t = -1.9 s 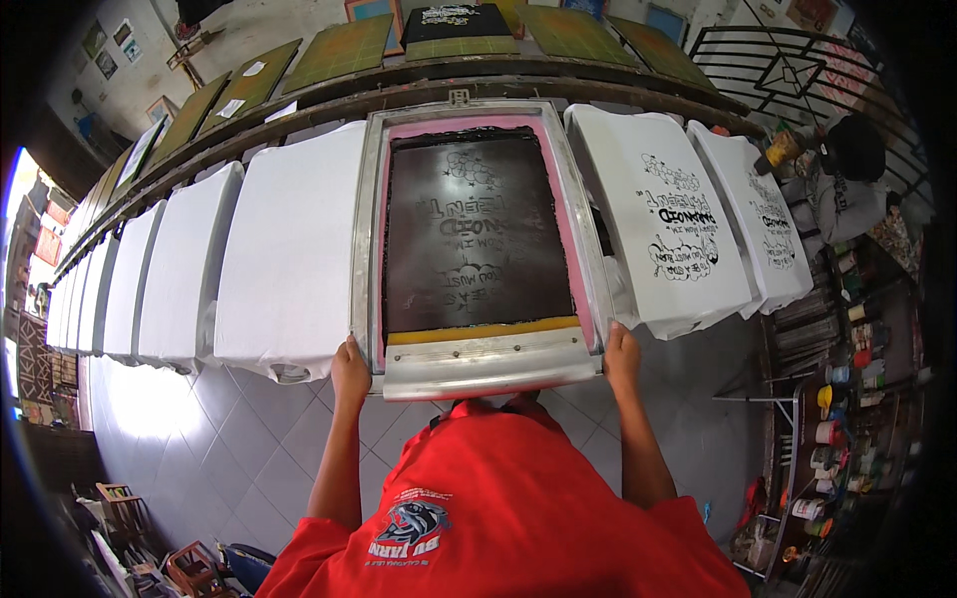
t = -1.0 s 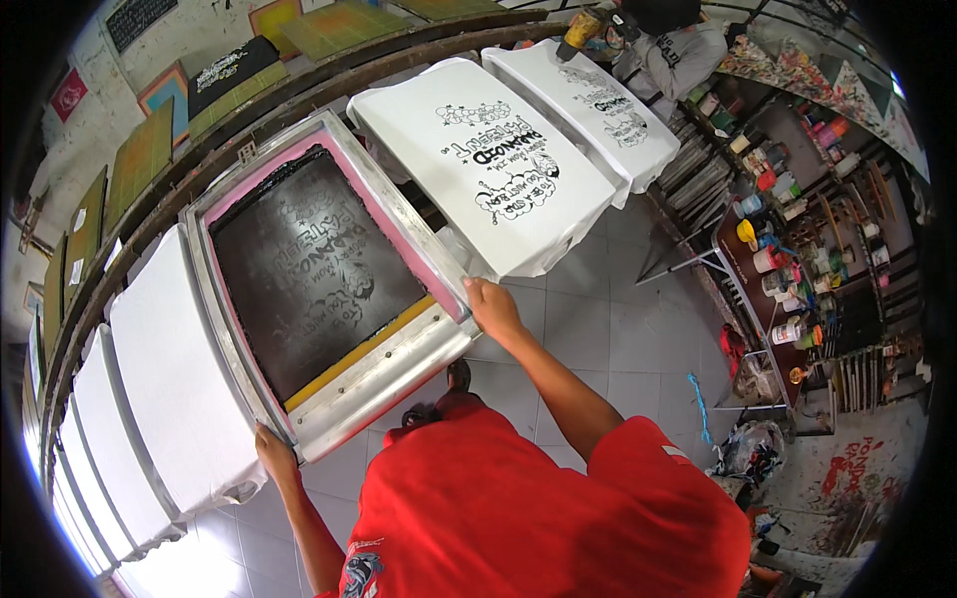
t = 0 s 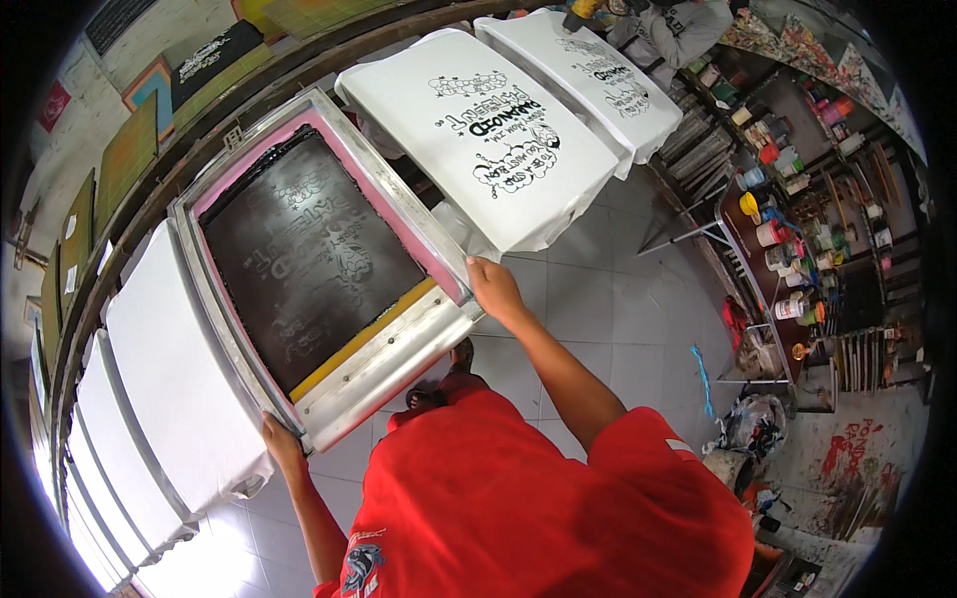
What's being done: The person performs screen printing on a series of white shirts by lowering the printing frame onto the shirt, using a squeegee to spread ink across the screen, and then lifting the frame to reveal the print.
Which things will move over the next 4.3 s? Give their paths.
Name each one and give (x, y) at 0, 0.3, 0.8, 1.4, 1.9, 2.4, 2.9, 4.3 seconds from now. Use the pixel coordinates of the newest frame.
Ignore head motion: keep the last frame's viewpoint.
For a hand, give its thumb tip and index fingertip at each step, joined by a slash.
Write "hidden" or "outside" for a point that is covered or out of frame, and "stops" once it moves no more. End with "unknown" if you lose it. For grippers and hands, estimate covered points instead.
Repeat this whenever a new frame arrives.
aluminium screen printing frame: (316, 266) (313, 265) (311, 243) (311, 243) (311, 243) (311, 243) (311, 243) (306, 268)
left hand: (262, 412)/(277, 412) (261, 410)/(276, 408) (242, 431)/(232, 429) (518, 358)/(519, 362) (468, 422)/(468, 428) (527, 345)/(528, 352) (562, 360)/(562, 368) (273, 456)/(273, 452)
right hand: (472, 257)/(470, 270) (467, 257)/(473, 276) (505, 289)/(495, 301) (612, 317)/(616, 323) (605, 306)/(602, 309) (631, 287)/(631, 293) (636, 278)/(636, 283) (492, 278)/(483, 273)

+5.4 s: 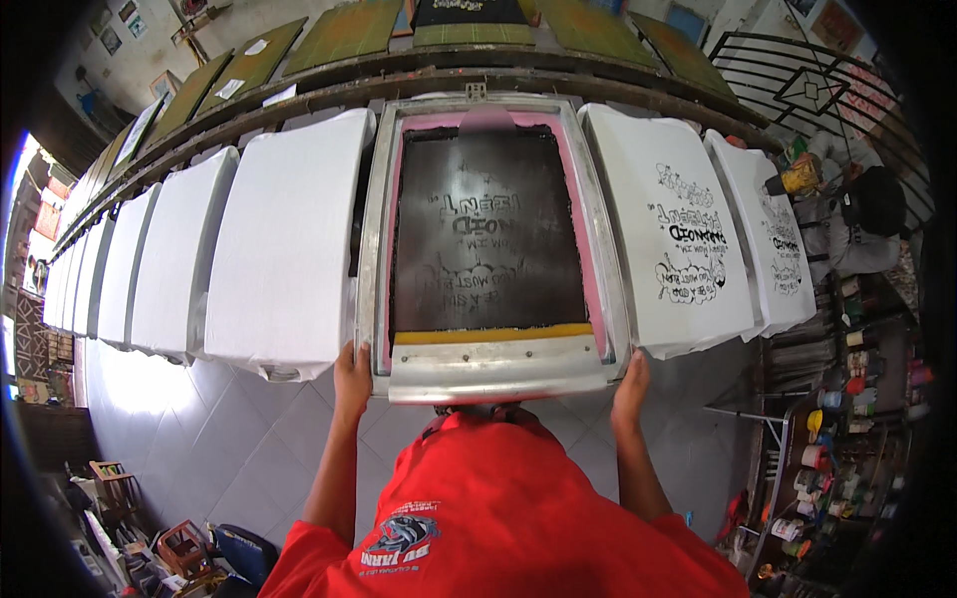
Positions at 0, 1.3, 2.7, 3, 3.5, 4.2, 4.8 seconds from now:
metal squeegee with yellow blade: (496, 363) (489, 366) (491, 144) (485, 122) (484, 140) (491, 245) (496, 324)
left hand: (364, 344)/(367, 347) (367, 345)/(364, 339) (413, 158)/(417, 138) (417, 130)/(425, 116) (417, 146)/(422, 135) (403, 254)/(404, 241) (409, 335)/(411, 323)
right hand: (639, 355)/(626, 349) (567, 395)/(566, 363) (569, 154)/(568, 142) (547, 126)/(548, 116) (548, 144)/(547, 132) (576, 254)/(579, 240) (576, 327)/(580, 315)

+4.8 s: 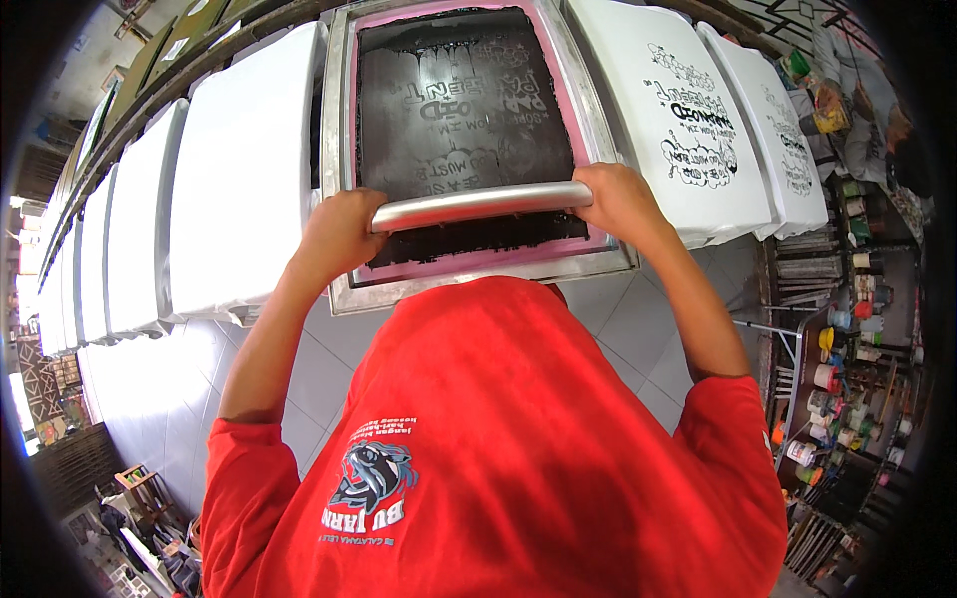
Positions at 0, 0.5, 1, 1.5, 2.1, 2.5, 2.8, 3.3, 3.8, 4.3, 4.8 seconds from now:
metal squeegee with yellow blade: (480, 206) (487, 254) (485, 256) (476, 189) (452, 34) (447, 13) (471, 92) (485, 276) (482, 277) (470, 172) (450, 43)
left hand: (376, 233)/(376, 218) (374, 283)/(383, 256) (383, 291)/(388, 264) (378, 204)/(386, 189) (371, 58)/(376, 40) (373, 28)/(374, 16) (365, 115)/(364, 98) (388, 304)/(393, 279) (383, 300)/(388, 283) (373, 188)/(381, 174) (372, 65)/(375, 52)
right hand: (578, 205)/(582, 190) (594, 250)/(591, 232) (591, 250)/(585, 235) (574, 168)/(570, 163) (526, 33)/(524, 19) (517, 14)/(521, 2) (569, 90)/(573, 76) (587, 266)/(584, 250) (588, 265)/(583, 247) (567, 156)/(561, 146) (526, 42)/(522, 29)

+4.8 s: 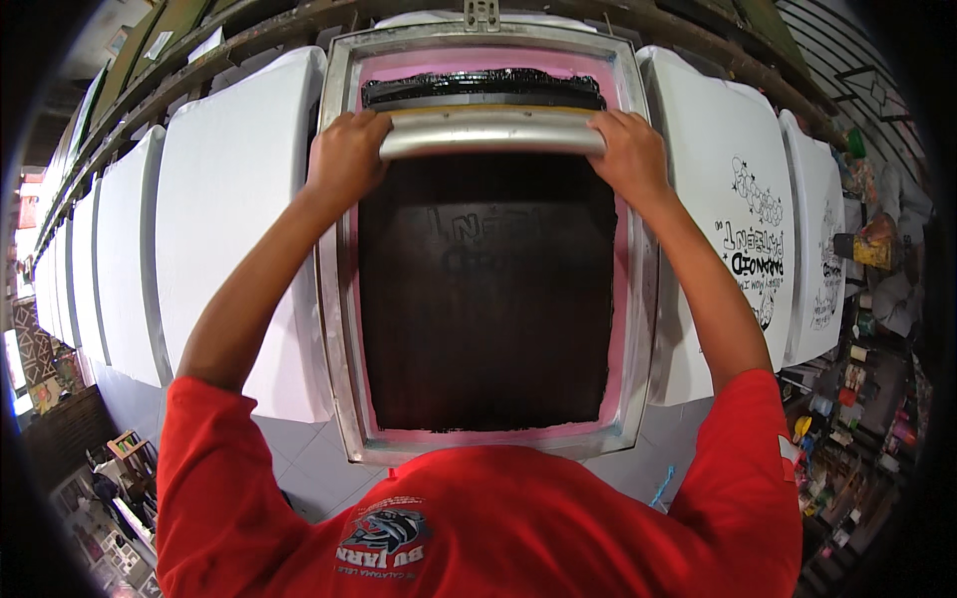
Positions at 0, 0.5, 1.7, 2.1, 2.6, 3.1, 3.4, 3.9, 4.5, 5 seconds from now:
aluminium screen printing frame: (487, 242) (487, 242) (487, 242) (491, 239) (441, 255) (219, 267) (213, 267) (237, 265) (246, 253) (259, 245)
metal squeegee with yellow blade: (490, 132) (506, 87) (492, 429) (492, 399) (439, 432) (234, 409) (229, 403) (239, 398) (247, 392) (261, 393)
left hand: (379, 153)/(385, 136) (364, 110)/(364, 82) (414, 456)/(388, 438) (337, 382)/(349, 384) (268, 403)/(278, 393) (141, 384)/(149, 373) (146, 374)/(155, 365) (154, 369)/(169, 365) (158, 366)/(175, 366) (166, 368)/(181, 374)
right hand: (594, 147)/(594, 129) (624, 123)/(644, 100) (573, 446)/(603, 425) (649, 379)/(634, 385) (623, 432)/(615, 415) (316, 436)/(327, 432) (297, 425)/(310, 425) (320, 423)/(333, 413) (344, 411)/(361, 398) (367, 406)/(387, 394)

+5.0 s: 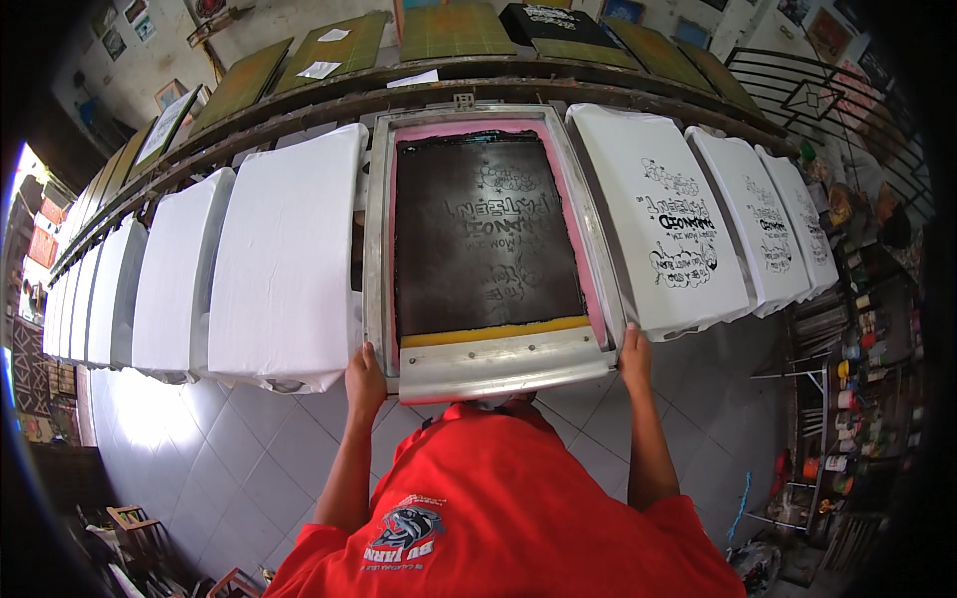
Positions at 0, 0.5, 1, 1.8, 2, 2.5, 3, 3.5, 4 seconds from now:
metal squeegee with yellow blade: (502, 362) (504, 363) (502, 360) (497, 355) (496, 346) (506, 336) (478, 128) (479, 150) (506, 310)
left hand: (366, 343)/(372, 361) (370, 342)/(376, 358) (370, 342)/(376, 347) (371, 351)/(374, 348) (372, 352)/(374, 347) (435, 359)/(428, 327) (412, 140)/(417, 126) (412, 160)/(415, 144) (424, 323)/(419, 312)
right hand: (631, 324)/(625, 331) (633, 324)/(625, 332) (627, 322)/(623, 325) (590, 362)/(585, 338) (589, 349)/(586, 325) (587, 325)/(587, 312) (539, 130)/(539, 120) (542, 156)/(544, 145) (584, 312)/(591, 298)

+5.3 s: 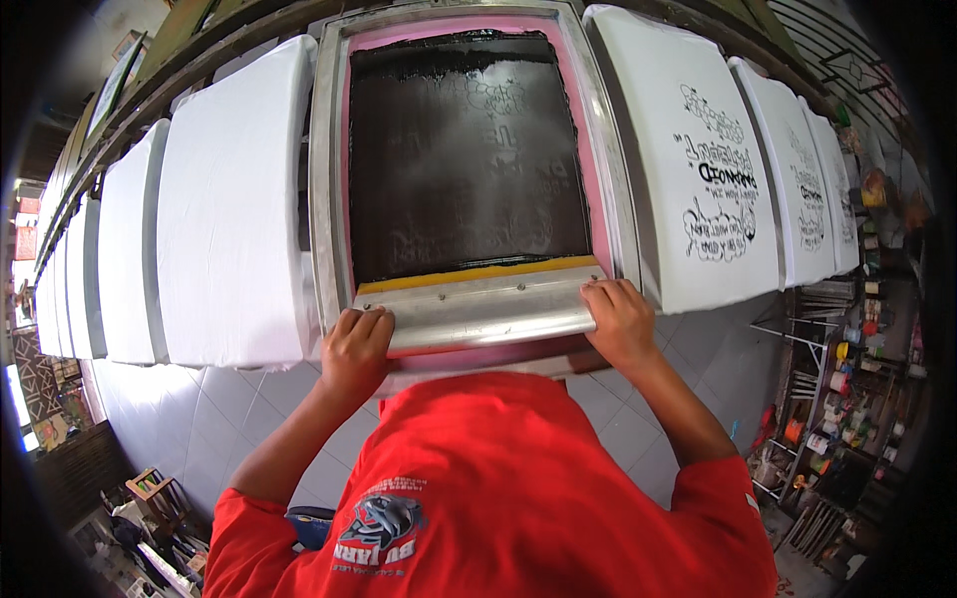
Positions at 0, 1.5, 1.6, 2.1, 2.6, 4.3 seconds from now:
metal squeegee with yellow blade: (484, 305) (496, 345) (495, 364) (492, 321) (486, 300) (488, 342)
left hand: (378, 331)/(387, 315) (376, 370)/(383, 351) (384, 393)/(390, 375) (381, 347)/(383, 335) (380, 327)/(388, 314) (387, 371)/(392, 356)
right hand: (594, 298)/(589, 290) (611, 339)/(613, 324) (605, 360)/(606, 348) (601, 316)/(600, 301) (596, 294)/(592, 286) (585, 349)/(584, 338)

